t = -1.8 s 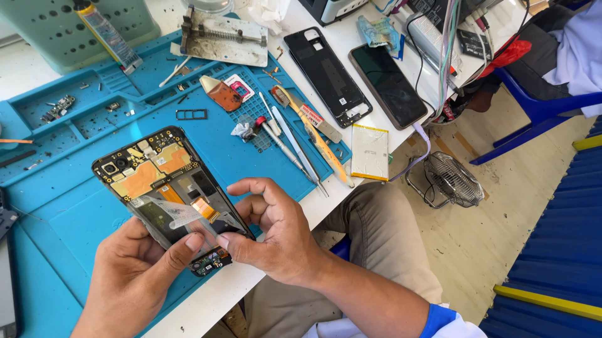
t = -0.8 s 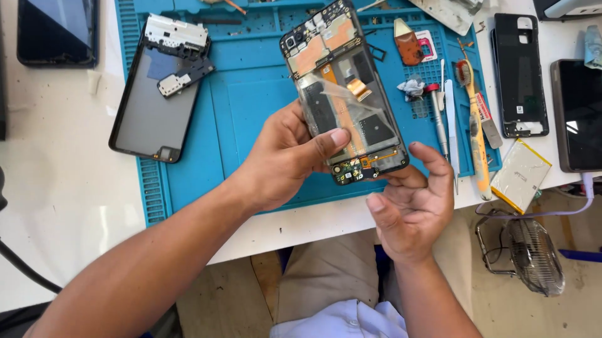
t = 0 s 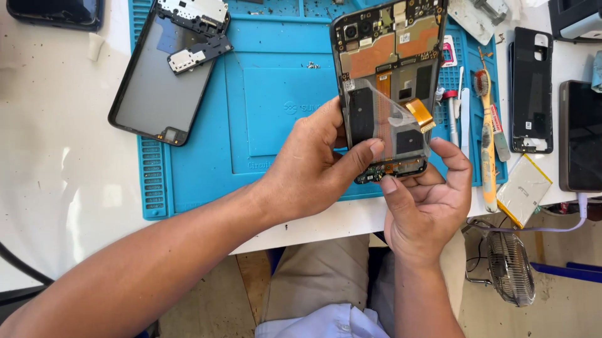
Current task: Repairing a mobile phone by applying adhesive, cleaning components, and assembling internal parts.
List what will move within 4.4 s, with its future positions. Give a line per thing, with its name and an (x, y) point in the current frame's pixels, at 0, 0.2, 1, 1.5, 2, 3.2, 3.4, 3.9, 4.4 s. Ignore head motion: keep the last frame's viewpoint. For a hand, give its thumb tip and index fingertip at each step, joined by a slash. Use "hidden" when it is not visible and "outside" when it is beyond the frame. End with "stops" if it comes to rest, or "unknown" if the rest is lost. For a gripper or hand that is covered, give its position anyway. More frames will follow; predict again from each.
opened phone with exposed circuit board: (388, 92) (386, 95) (369, 89) (370, 90) (393, 108) (413, 137) (413, 137) (414, 141) (414, 143)
left hand: (379, 142)/(382, 119) (380, 142)/(384, 118) (372, 134)/(376, 106) (372, 138)/(377, 112) (376, 148)/(380, 135) (388, 173)/(394, 164) stops
right hand: (388, 181)/(438, 147) (388, 182)/(436, 147) (388, 177)/(432, 152) (390, 179)/(434, 162) (443, 181)/(469, 140) (434, 133)/(463, 92) (433, 131)/(455, 100) (446, 132)/(449, 113) (439, 138)/(447, 121)

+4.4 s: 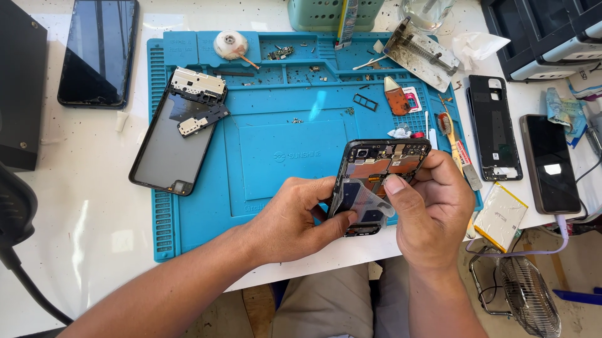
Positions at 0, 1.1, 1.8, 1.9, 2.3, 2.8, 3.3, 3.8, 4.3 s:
opened phone with exposed circuit board: (375, 185) (378, 188) (376, 189) (376, 190) (377, 190) (376, 190) (378, 197) stops
left hand: (353, 213)/(363, 205) (350, 215)/(353, 213) (353, 215)/(357, 211) (355, 215)/(360, 211) (356, 216)/(365, 207) (358, 218)/(360, 213) (359, 221)/(363, 215) (358, 224)/(371, 214) (358, 223)/(373, 208)
right hand: (393, 181)/(400, 165) (403, 185)/(402, 168) (396, 185)/(400, 167) (394, 185)/(400, 170) (396, 188)/(402, 168) (396, 187)/(396, 175) (395, 192)/(397, 182) (400, 204)/(409, 169) (386, 205)/(408, 159)

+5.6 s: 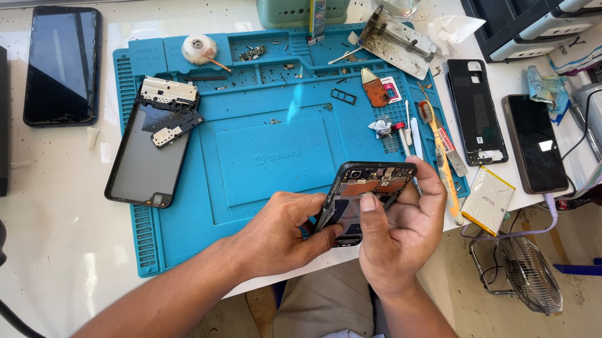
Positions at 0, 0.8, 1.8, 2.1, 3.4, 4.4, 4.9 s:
opened phone with exposed circuit board: (363, 200) (361, 201) (357, 198) (359, 200) (347, 184) (348, 186) (333, 167)
left hand: (340, 227)/(328, 229) (338, 226)/(343, 224) (336, 225)/(335, 225) (337, 227)/(337, 225) (336, 215)/(341, 206) (330, 213)/(334, 209) (326, 190)/(323, 195)
right hand: (371, 198)/(411, 163) (364, 198)/(404, 162) (367, 195)/(399, 158) (366, 198)/(399, 160) (369, 191)/(407, 177) (363, 200)/(390, 205) (355, 189)/(384, 195)

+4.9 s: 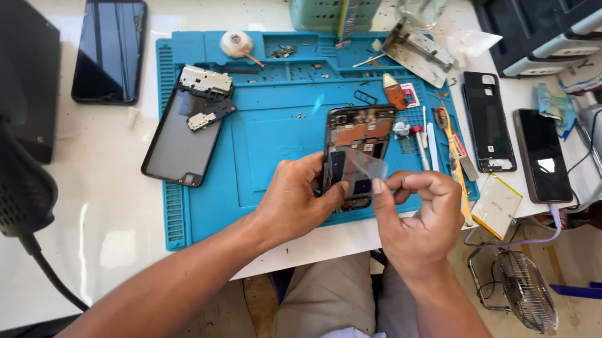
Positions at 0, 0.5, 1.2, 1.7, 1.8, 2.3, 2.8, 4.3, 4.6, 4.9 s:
opened phone with exposed circuit board: (356, 158) (357, 159) (354, 160) (360, 161) (359, 160) (366, 164) (365, 166) (355, 152) (357, 153) (351, 160)
left hand: (347, 180)/(345, 183) (345, 185)/(344, 183) (344, 183)/(348, 184) (344, 188)/(341, 189) (344, 187)/(351, 182) (347, 190)/(340, 195) (346, 189)/(343, 192) (354, 185)/(362, 167) (353, 185)/(362, 163) (367, 172)/(363, 160)
right hand: (376, 179)/(404, 185) (388, 169)/(413, 175) (354, 173)/(412, 133) (379, 154)/(426, 130) (384, 153)/(428, 133) (370, 166)/(422, 128) (369, 168)/(408, 138) (367, 198)/(392, 152) (362, 191)/(389, 152) (356, 197)/(387, 155)

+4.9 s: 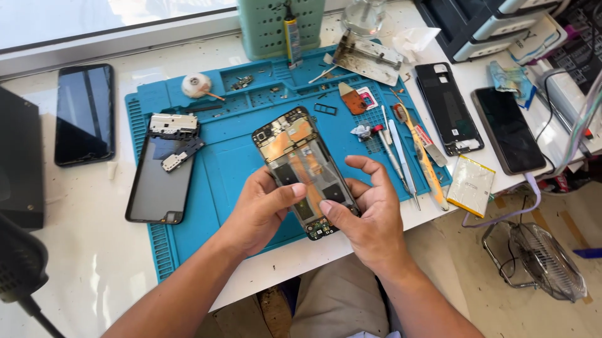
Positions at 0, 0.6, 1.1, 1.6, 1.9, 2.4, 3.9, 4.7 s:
opened phone with exposed circuit board: (307, 173) (297, 178) (306, 185) (315, 189) (316, 185) (321, 193) (318, 185) (312, 183)
silver phone battery with yellow edges: (471, 186) (471, 186) (472, 187) (538, 199) (339, 211) (327, 204) (323, 196) (317, 196)
left hand: (316, 182)/(314, 172) (292, 187)/(295, 173) (300, 192)/(307, 174) (301, 201)/(318, 177) (307, 201)/(318, 190) (309, 203)/(325, 188) (307, 203)/(325, 182) (298, 201)/(318, 185)
right hand: (321, 205)/(346, 161) (402, 218)/(411, 182) (497, 197)/(479, 193) (563, 214)/(562, 166) (365, 208)/(349, 194) (342, 197)/(330, 180) (341, 187)/(341, 155) (332, 190)/(349, 185)

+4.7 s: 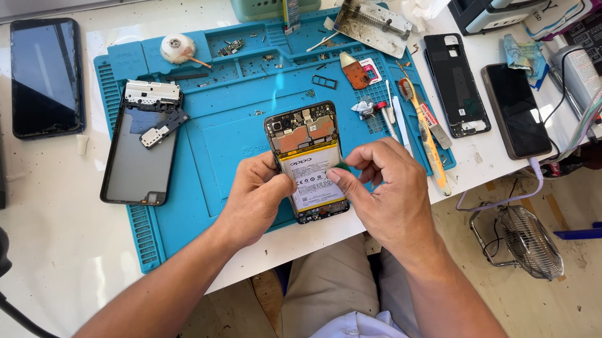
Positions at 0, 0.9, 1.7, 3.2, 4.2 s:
opened phone with exposed circuit board: (309, 162) (305, 158) (299, 158) (300, 157) (325, 139)
left hand: (293, 181)/(315, 164) (288, 180)/(304, 164) (284, 176)/(300, 158) (297, 182)/(309, 154) (243, 124)/(275, 129)
right hand: (331, 171)/(350, 165) (329, 163)/(350, 159) (334, 184)/(351, 175) (342, 195)/(359, 141) (354, 149)/(356, 134)

